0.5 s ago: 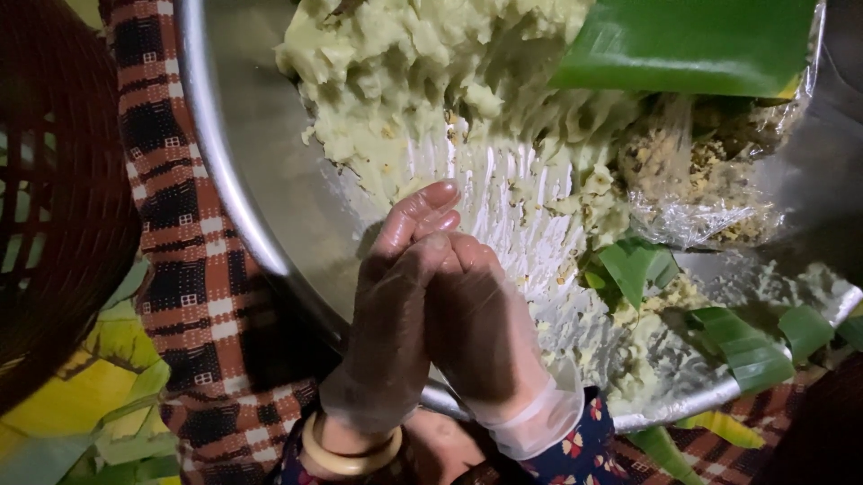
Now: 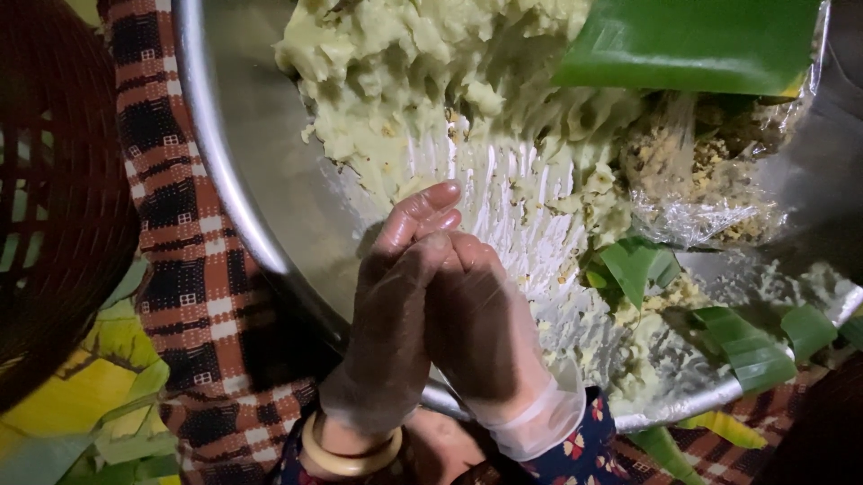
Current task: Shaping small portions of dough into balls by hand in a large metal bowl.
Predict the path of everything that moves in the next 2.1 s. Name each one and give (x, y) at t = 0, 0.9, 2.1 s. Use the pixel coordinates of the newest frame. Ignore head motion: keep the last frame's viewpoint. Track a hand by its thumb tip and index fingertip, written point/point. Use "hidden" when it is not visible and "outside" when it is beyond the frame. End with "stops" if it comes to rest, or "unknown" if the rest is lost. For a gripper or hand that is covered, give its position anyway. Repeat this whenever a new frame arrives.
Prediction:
left hand: (441, 248)/(462, 197) (442, 243)/(477, 227) (439, 245)/(465, 208)
right hand: (438, 276)/(412, 267) (449, 272)/(421, 261) (453, 275)/(429, 257)

